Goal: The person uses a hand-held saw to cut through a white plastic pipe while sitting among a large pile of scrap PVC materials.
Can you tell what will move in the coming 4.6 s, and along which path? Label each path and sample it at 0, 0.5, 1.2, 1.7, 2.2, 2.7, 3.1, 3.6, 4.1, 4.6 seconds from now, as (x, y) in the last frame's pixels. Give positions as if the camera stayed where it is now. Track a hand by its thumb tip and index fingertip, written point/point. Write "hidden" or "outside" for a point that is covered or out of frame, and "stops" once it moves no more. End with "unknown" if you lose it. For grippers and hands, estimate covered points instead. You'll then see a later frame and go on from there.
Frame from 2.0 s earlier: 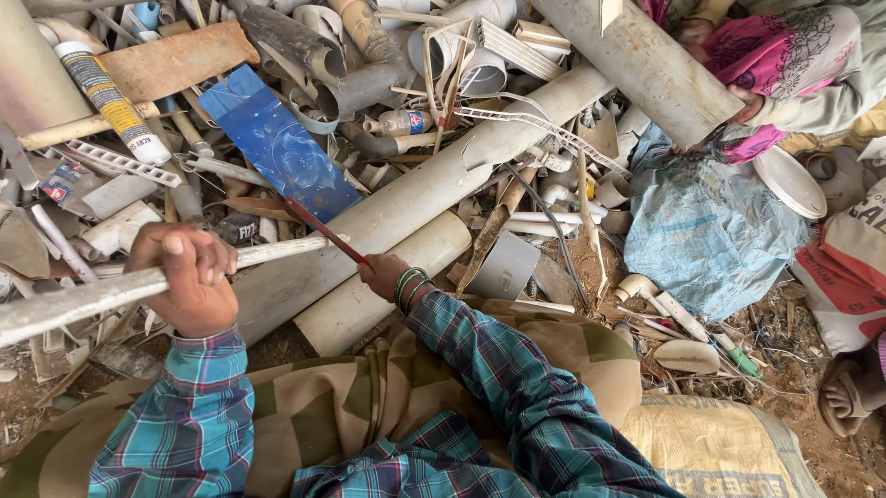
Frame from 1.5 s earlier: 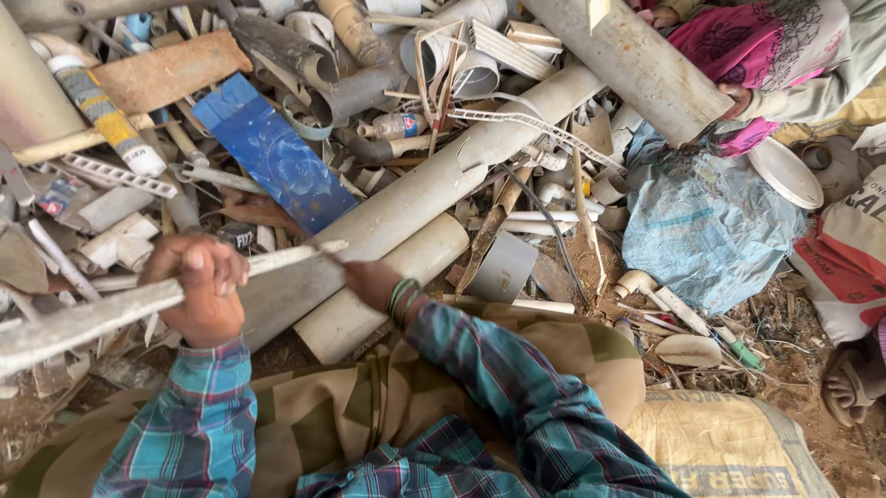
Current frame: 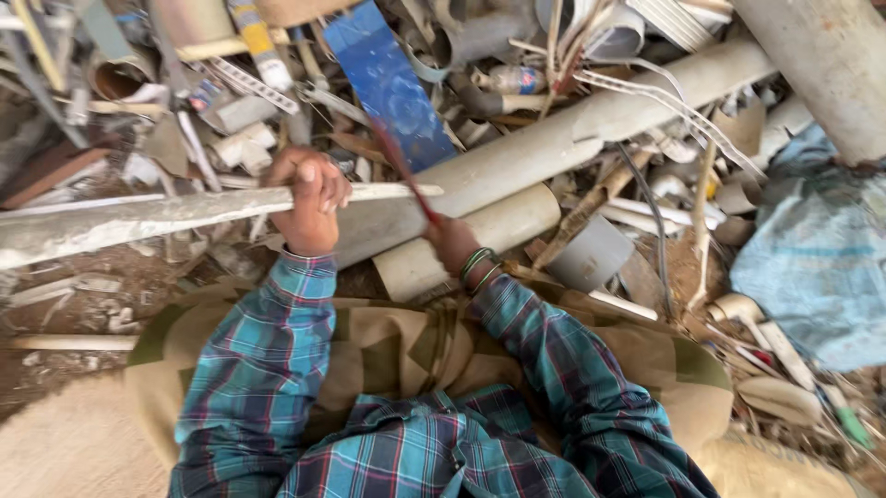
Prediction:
long thin white plastic pipe: (201, 209) (159, 208) (150, 203) (146, 186) (135, 177) (127, 187) (135, 194) (119, 151) (134, 172) (133, 169)
reddish hand saw blade: (406, 173) (432, 191) (404, 182) (420, 182) (412, 178) (390, 190) (396, 180) (430, 173) (373, 180) (411, 190)
left hand: (307, 167)/(324, 178) (286, 154)/(304, 168) (250, 149)/(255, 155) (252, 150)/(249, 146) (301, 145)/(285, 114) (273, 146)/(288, 145) (265, 151)/(277, 151) (328, 154)/(315, 112) (271, 148)/(278, 135) (275, 149)/(284, 138)
right hand: (427, 227)/(430, 230) (421, 230)/(424, 238) (401, 234)/(405, 238) (409, 232)/(411, 235) (410, 231)/(412, 229) (402, 240)/(403, 236) (398, 238)/(398, 236) (419, 221)/(418, 224) (398, 238)/(399, 235) (417, 221)/(415, 232)

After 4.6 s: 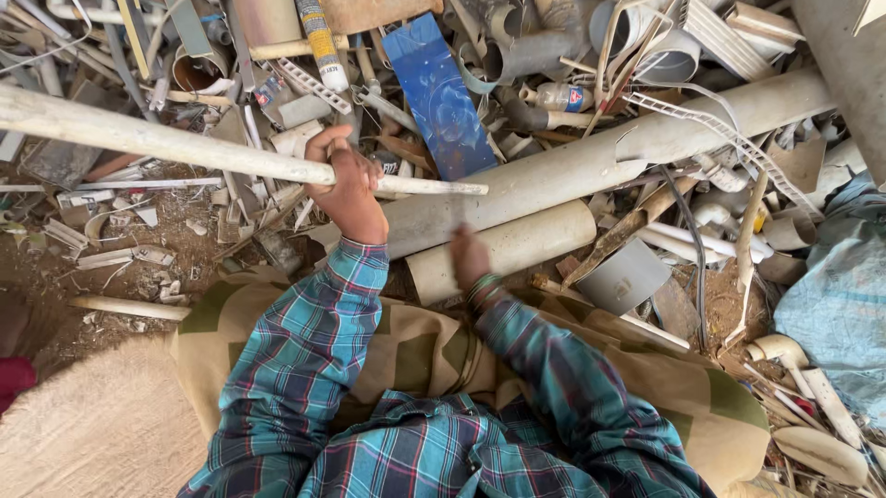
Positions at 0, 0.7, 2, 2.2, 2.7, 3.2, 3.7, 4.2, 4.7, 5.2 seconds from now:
long thin white plastic pipe: (219, 154) (216, 156) (235, 173) (243, 179) (244, 182) (238, 177) (236, 176) (234, 165) stops
reddish hand saw blade: (455, 198) (422, 178) (483, 210) (434, 223) (486, 216) (472, 204) (429, 202) (454, 203) (469, 197) (423, 209)
left hand: (340, 146)/(349, 136) (350, 151)/(356, 142) (357, 157)/(363, 145) (360, 157)/(368, 148) (355, 156)/(364, 147) (357, 153)/(367, 148) (363, 154)/(371, 145) (343, 149)/(352, 138) (331, 141)/(332, 137) (337, 143)/(329, 120)
right hand: (458, 228)/(455, 238) (437, 252)/(441, 242) (465, 257)/(473, 247) (449, 266)/(457, 250) (473, 255)/(478, 245) (462, 254)/(463, 246) (444, 271)/(450, 253) (456, 256)/(456, 245) (452, 249)/(454, 242) (441, 256)/(443, 246)

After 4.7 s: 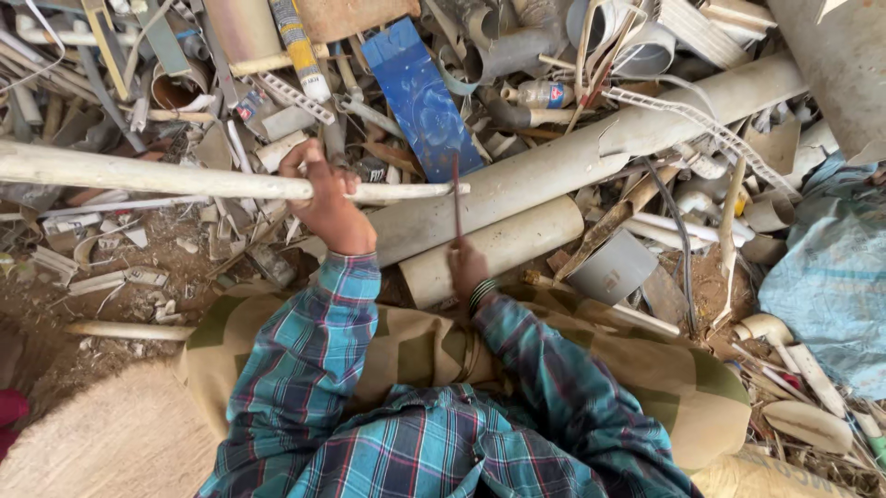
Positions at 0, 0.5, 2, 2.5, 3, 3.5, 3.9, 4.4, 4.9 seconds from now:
long thin white plastic pipe: (212, 183) (217, 180) (203, 201) (206, 202) (207, 206) (212, 212) (216, 204) (207, 202) (205, 199)
reddish hand saw blade: (457, 198) (412, 213) (408, 225) (444, 212) (468, 206) (409, 189) (412, 186) (454, 192) (434, 197)
left hand: (313, 155)/(314, 150) (320, 156)/(310, 133) (307, 166)/(308, 151) (307, 167)/(310, 155) (299, 165)/(305, 158) (315, 167)/(330, 164) (307, 165)/(327, 163) (298, 162)/(317, 162) (314, 162)/(333, 164)
right hand: (443, 251)/(445, 244) (433, 259)/(434, 249) (443, 273)/(443, 260) (447, 261)/(450, 247) (457, 246)/(461, 238) (433, 248)/(433, 242) (434, 247)/(436, 242) (454, 237)/(457, 236) (442, 242)/(445, 238)

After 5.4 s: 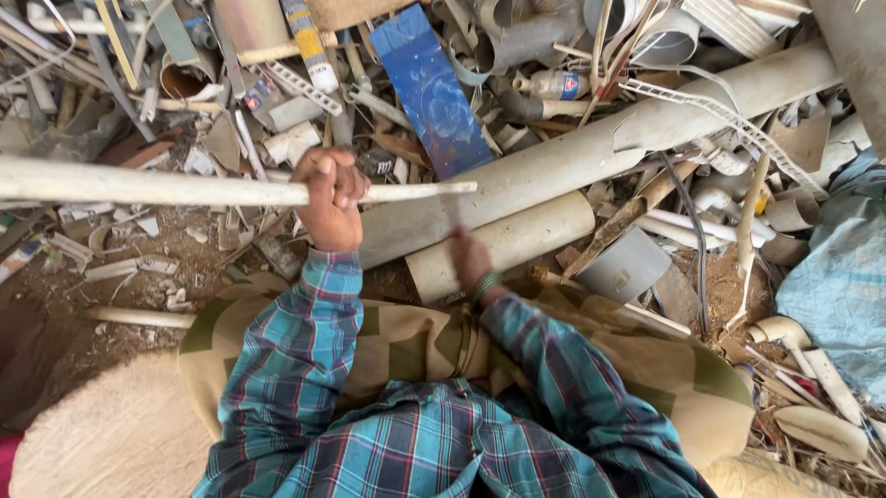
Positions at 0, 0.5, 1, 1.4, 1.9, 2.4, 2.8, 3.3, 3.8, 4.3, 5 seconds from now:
long thin white plastic pipe: (215, 191) (205, 200) (207, 198) (211, 202) (217, 212) (215, 212) (215, 213) (212, 209) (224, 207) (220, 203) (217, 205)
reddish hand saw blade: (450, 198) (472, 190) (438, 190) (463, 189) (415, 192) (457, 189) (470, 184) (480, 191) (428, 186) (444, 201) (435, 179)
left hand: (328, 161)/(347, 169) (337, 165)/(358, 173) (348, 170)/(367, 179) (355, 176)/(371, 184) (298, 173)/(309, 173) (309, 175)/(311, 161) (315, 174)/(329, 171) (316, 173)/(328, 171) (324, 171)/(337, 171) (337, 171)/(349, 171) (310, 168)/(321, 168)
right hand: (453, 240)/(456, 239) (464, 234)/(465, 230) (449, 241)/(448, 236) (456, 234)/(457, 233) (442, 245)/(445, 241) (454, 238)/(458, 233) (462, 234)/(464, 232) (468, 230)/(470, 228) (450, 242)/(454, 237) (458, 235)/(459, 235) (449, 236)/(449, 233)

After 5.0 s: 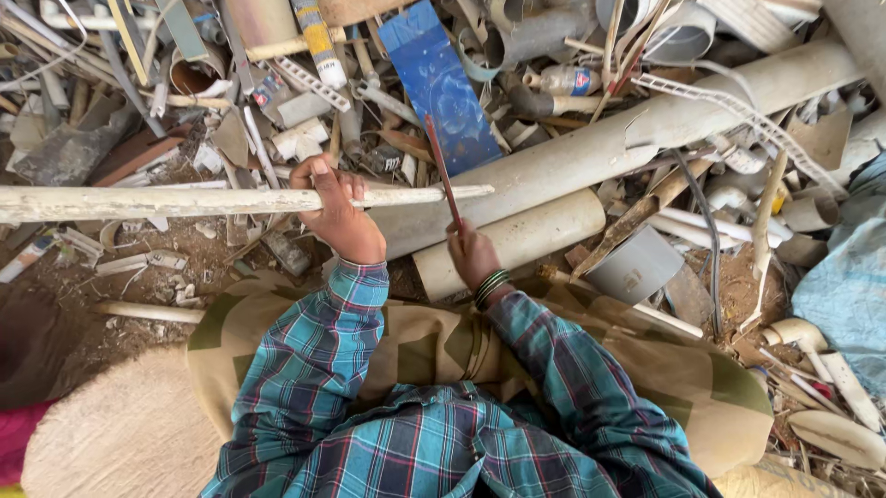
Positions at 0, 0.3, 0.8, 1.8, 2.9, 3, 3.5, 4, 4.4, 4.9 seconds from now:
long thin white plastic pipe: (221, 202) (217, 197) (215, 197) (216, 191) (216, 191) (220, 188) (215, 190) stops
reddish hand saw blade: (443, 174) (466, 183) (440, 182) (487, 186) (452, 190) (403, 188) (452, 180) (499, 186) (483, 181) (474, 187)
left hand: (315, 164)/(326, 164) (317, 163)/(326, 161) (316, 162)/(323, 160) (314, 156)/(318, 153) (319, 156)/(318, 152) (319, 157)/(321, 153) (326, 158)/(332, 152) (334, 156)/(340, 151) (347, 158)/(359, 159) (365, 165)/(377, 167)
right hand: (456, 233)/(457, 230) (467, 233)/(467, 233) (456, 239)/(457, 236) (475, 229)/(478, 228) (457, 238)/(457, 232) (443, 246)/(443, 240) (451, 230)/(452, 228) (479, 228)/(481, 233) (474, 228)/(476, 230) (468, 237)/(468, 236)

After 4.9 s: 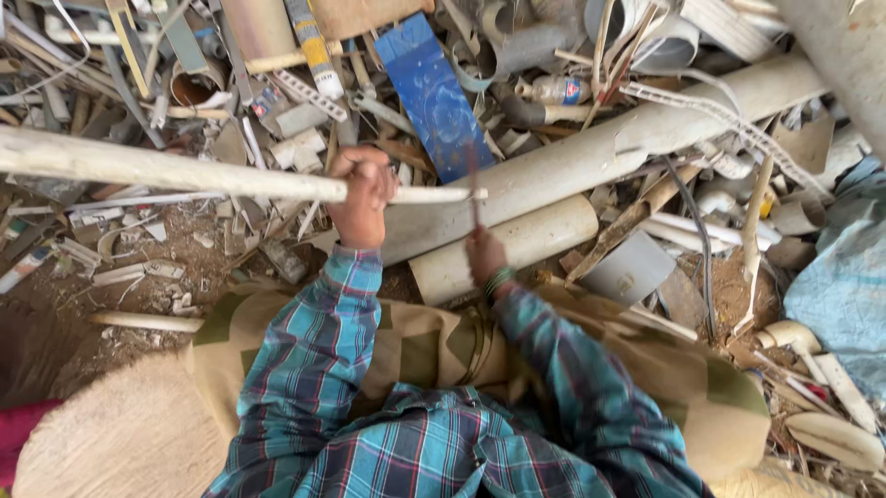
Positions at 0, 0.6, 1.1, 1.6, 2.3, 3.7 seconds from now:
long thin white plastic pipe: (220, 177) (220, 184) (214, 168) (212, 186) (214, 188) (209, 208)
reddish hand saw blade: (473, 187) (488, 187) (468, 184) (428, 184) (449, 175) (449, 181)
left hand: (370, 160)/(381, 163) (385, 179)/(402, 180) (372, 157)/(385, 161) (329, 151)/(340, 147) (334, 156)/(320, 133) (351, 167)/(367, 162)
right hand: (468, 236)/(468, 236) (482, 230)/(484, 232) (465, 240)/(466, 242) (451, 243)/(451, 238) (449, 232)/(453, 218) (452, 232)/(450, 231)

